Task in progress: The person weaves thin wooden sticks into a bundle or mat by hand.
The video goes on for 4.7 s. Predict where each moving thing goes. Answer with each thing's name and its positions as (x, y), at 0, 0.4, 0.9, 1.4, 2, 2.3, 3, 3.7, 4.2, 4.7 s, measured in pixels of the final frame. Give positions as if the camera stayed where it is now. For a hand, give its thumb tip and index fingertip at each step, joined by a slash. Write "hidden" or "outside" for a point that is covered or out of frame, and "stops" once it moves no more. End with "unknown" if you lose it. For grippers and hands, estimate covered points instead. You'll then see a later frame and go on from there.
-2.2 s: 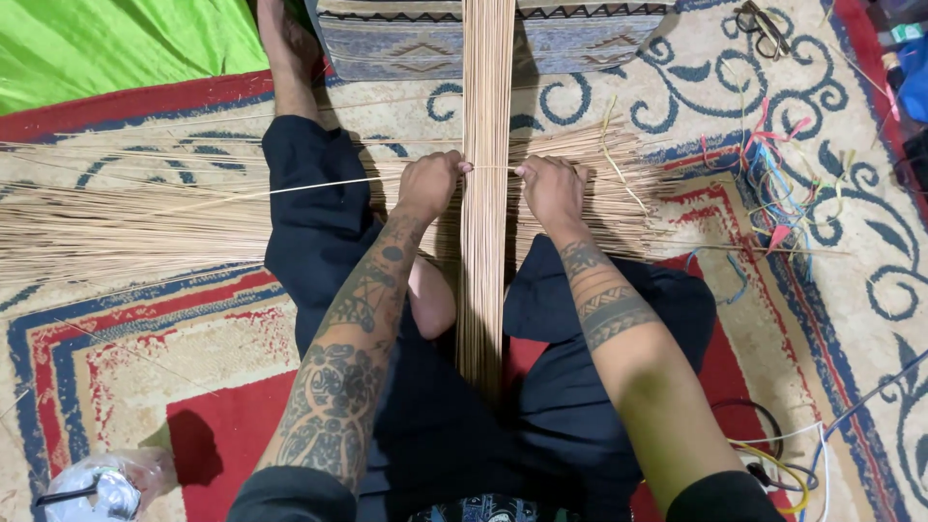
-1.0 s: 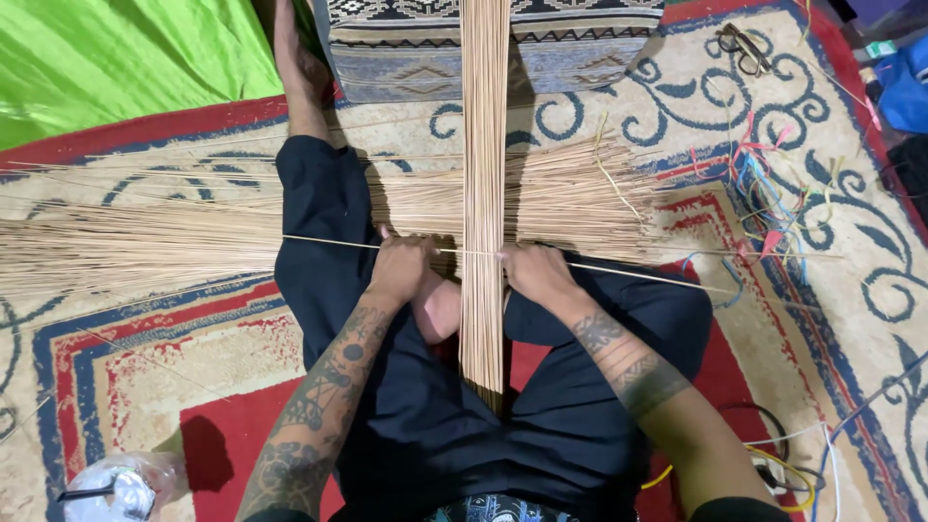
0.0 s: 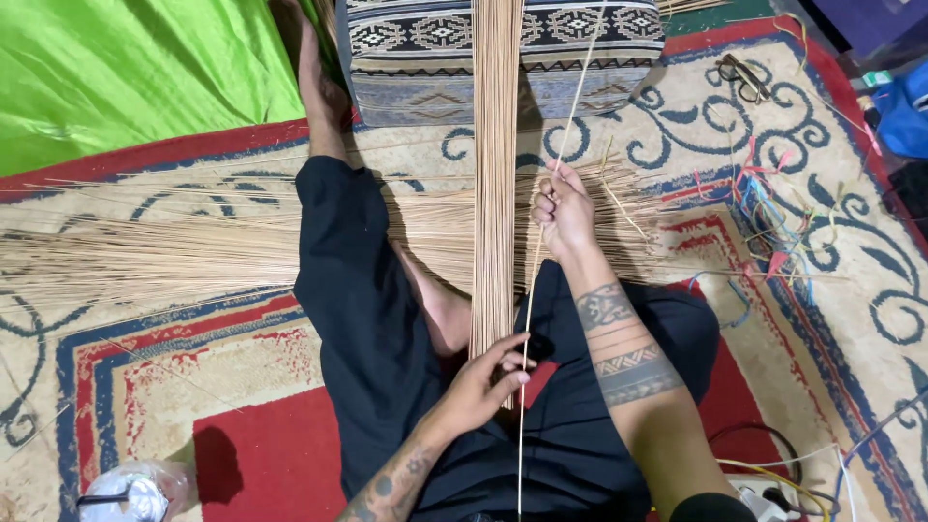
thin wooden stick: (544, 225) (516, 223) (522, 152) (515, 152) (513, 165) (509, 163) hidden hidden hidden hidden
left hand: (525, 375)/(528, 336) (512, 422)/(525, 370) (510, 336)/(515, 300) (501, 342)/(495, 327) (501, 341)/(496, 328) (495, 312)/(495, 297) (498, 304)/(496, 282) (503, 324)/(501, 274) (498, 319)/(504, 283) (491, 291)/(498, 264)
right hand: (552, 178)/(548, 164) (513, 193)/(507, 190) (523, 160)/(521, 143) (508, 210)/(508, 201) (505, 240)/(506, 229) (500, 245)/(503, 231) (502, 266)/(515, 262) (508, 271)/(504, 273) (509, 276)/(509, 269) (507, 284)/(509, 275)

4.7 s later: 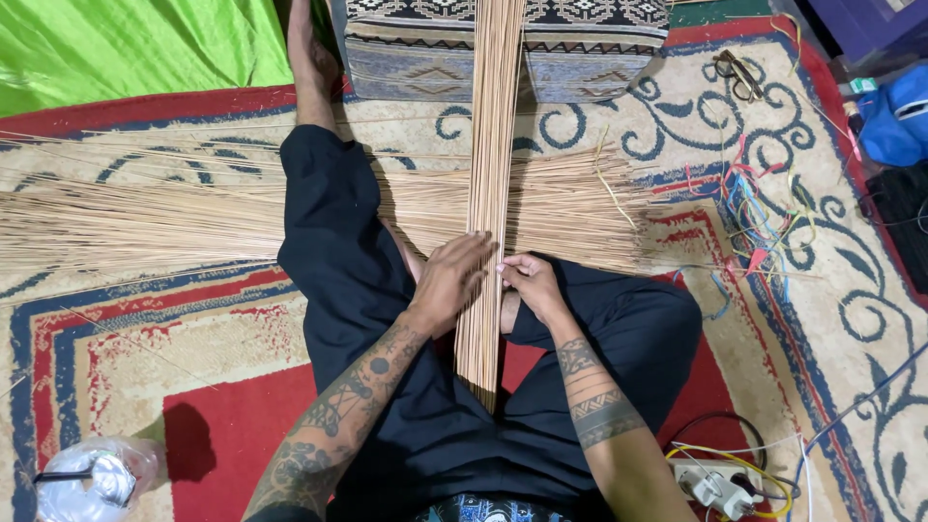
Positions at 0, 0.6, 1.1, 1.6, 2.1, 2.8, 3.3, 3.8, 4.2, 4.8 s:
left hand: (484, 274)/(493, 247) (484, 223)/(472, 222) (480, 224)/(476, 221) (487, 240)/(462, 242) (488, 241)/(457, 223) (427, 237)/(435, 231) (441, 243)/(441, 232) (433, 239)/(435, 227) (433, 235)/(431, 222) (450, 238)/(452, 244)
right hand: (499, 268)/(500, 259) (498, 225)/(502, 224) (495, 228)/(503, 219) (499, 239)/(507, 238) (499, 243)/(506, 241) (533, 251)/(538, 240) (520, 243)/(520, 237) (520, 245)/(520, 238) (530, 236)/(528, 230) (527, 247)/(519, 241)

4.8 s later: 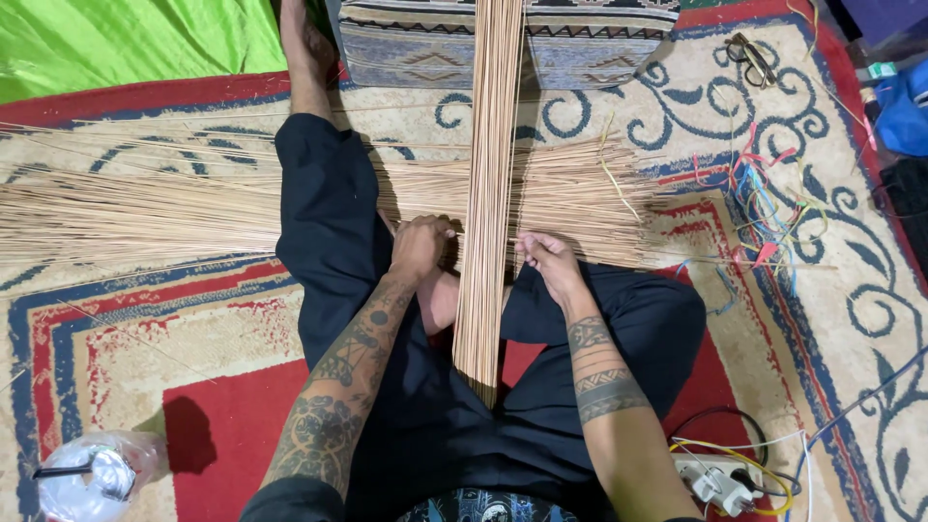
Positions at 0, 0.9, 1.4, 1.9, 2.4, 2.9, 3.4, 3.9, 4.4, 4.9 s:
thin wooden stick: (447, 232) (450, 229) (458, 231) (529, 229) (535, 231) (615, 242) (615, 207) (780, 292) (734, 273) (693, 251)
left hand: (448, 230)/(450, 236) (442, 229)/(441, 227) (452, 233)/(457, 230) (429, 243)/(432, 232) (421, 224)/(422, 216) (416, 220)/(418, 210) (427, 186)/(433, 173) (495, 222)/(492, 205) (467, 221)/(461, 210) (428, 215)/(427, 204)
right hand: (526, 239)/(518, 233) (570, 228)/(557, 227) (562, 227)/(542, 232) (617, 231)/(598, 227) (605, 235)/(586, 233) (651, 248)/(642, 235) (604, 196)/(585, 195) (556, 230)/(540, 223) (560, 225)/(537, 215) (572, 225)/(554, 209)

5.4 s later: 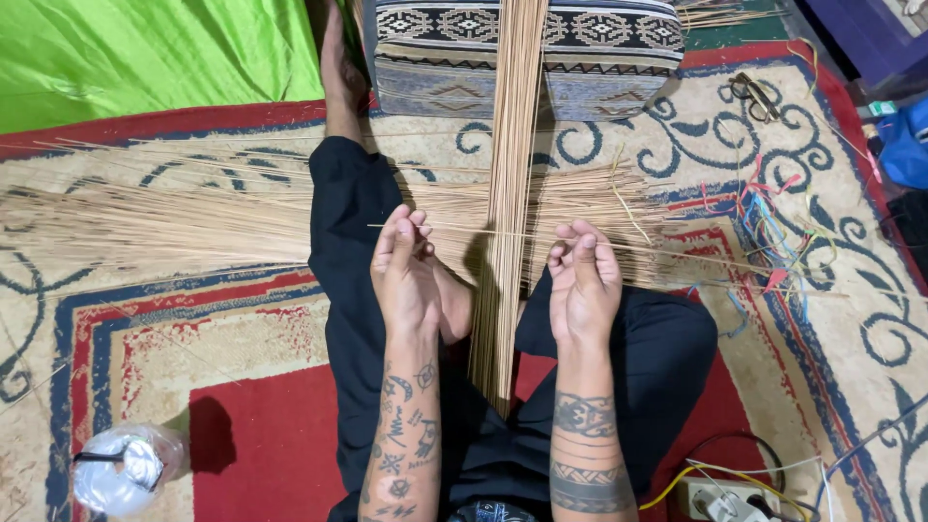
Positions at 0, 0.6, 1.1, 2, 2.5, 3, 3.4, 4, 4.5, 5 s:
thin wooden stick: (667, 252) (694, 269) (687, 271) (608, 279) (588, 266) (564, 260) (499, 254) (498, 253) (436, 245) (427, 250)
left hand: (406, 223)/(403, 208) (461, 236)/(464, 223) (443, 236)/(446, 214) (471, 243)/(472, 228) (460, 240)/(459, 242) (438, 235)/(441, 233) (461, 236)/(474, 233) (429, 231)/(436, 226) (472, 243)/(475, 233) (420, 241)/(421, 236)
right hand: (589, 238)/(578, 224) (607, 253)/(587, 237) (606, 257)/(590, 239) (543, 256)/(519, 253) (562, 257)/(544, 250) (564, 253)/(548, 245) (543, 255)/(528, 248) (553, 252)/(536, 244) (566, 255)/(545, 245) (629, 251)/(614, 244)

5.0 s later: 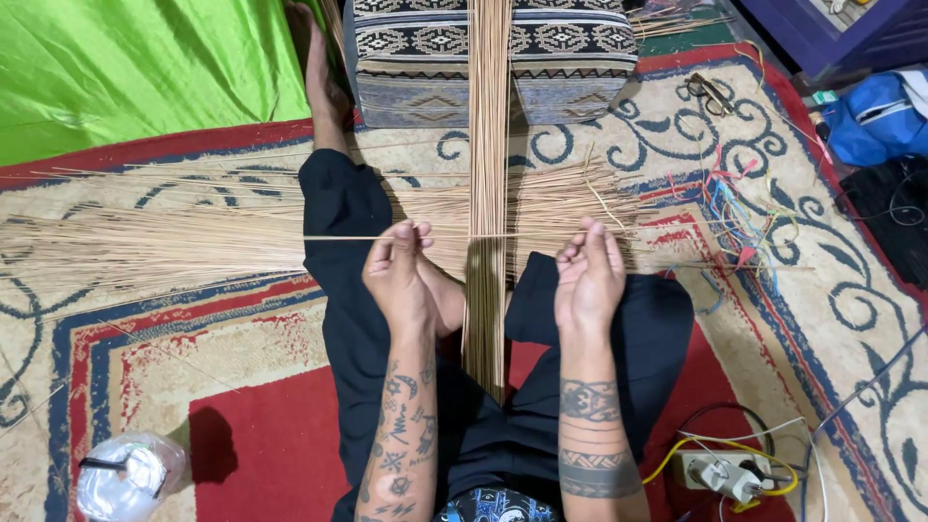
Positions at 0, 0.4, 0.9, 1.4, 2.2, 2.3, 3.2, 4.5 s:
thin wooden stick: (413, 238) (358, 225) (351, 225) (314, 232) (308, 231) (308, 232) (277, 223) (490, 251)
left hand: (407, 228)/(407, 224) (478, 230)/(490, 218) (432, 225)/(434, 215) (456, 229)/(465, 217) (417, 229)/(418, 217) (419, 228)/(421, 216) (372, 234)/(372, 228) (494, 269)/(489, 249)
right hand: (599, 225)/(586, 221) (535, 232)/(521, 227) (568, 230)/(568, 236) (540, 231)/(540, 238) (573, 232)/(570, 225) (576, 232)/(572, 227) (519, 253)/(523, 258) (482, 336)/(481, 331)

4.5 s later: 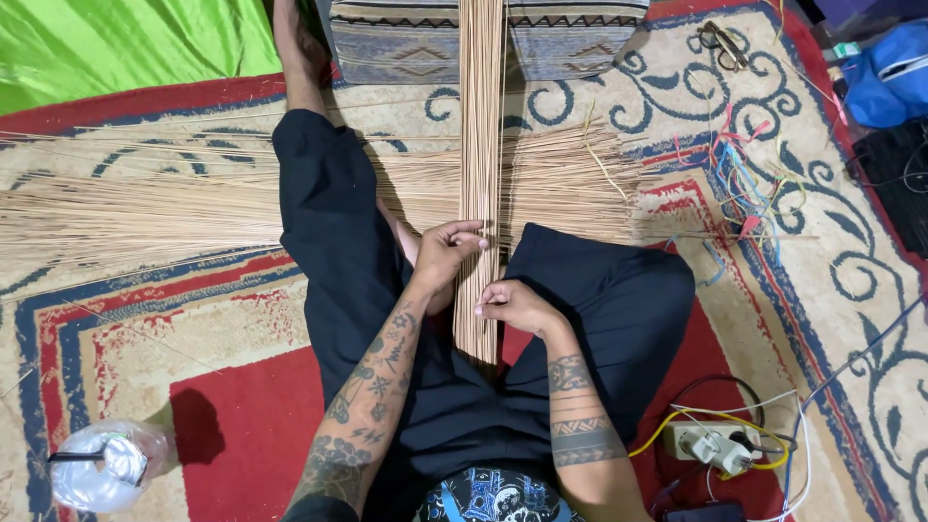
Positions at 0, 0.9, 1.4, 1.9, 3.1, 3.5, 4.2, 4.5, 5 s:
thin wooden stick: (484, 225) (336, 218) (417, 232) (441, 237) (632, 230) (651, 250) (656, 259) (650, 261) (642, 262)
left hand: (488, 244)/(483, 222) (433, 200)/(431, 194) (440, 224)/(440, 218) (456, 228)/(467, 221) (441, 229)/(428, 225) (423, 228)/(423, 222) (458, 233)/(456, 223) (458, 228)/(456, 210) (441, 224)/(442, 205)
right hand: (476, 314)/(474, 308) (545, 239)/(531, 229) (564, 229)/(553, 236) (550, 230)/(528, 228) (575, 225)/(567, 219) (578, 230)/(571, 221) (540, 230)/(535, 225) (508, 235)/(500, 227) (499, 236)/(491, 231)

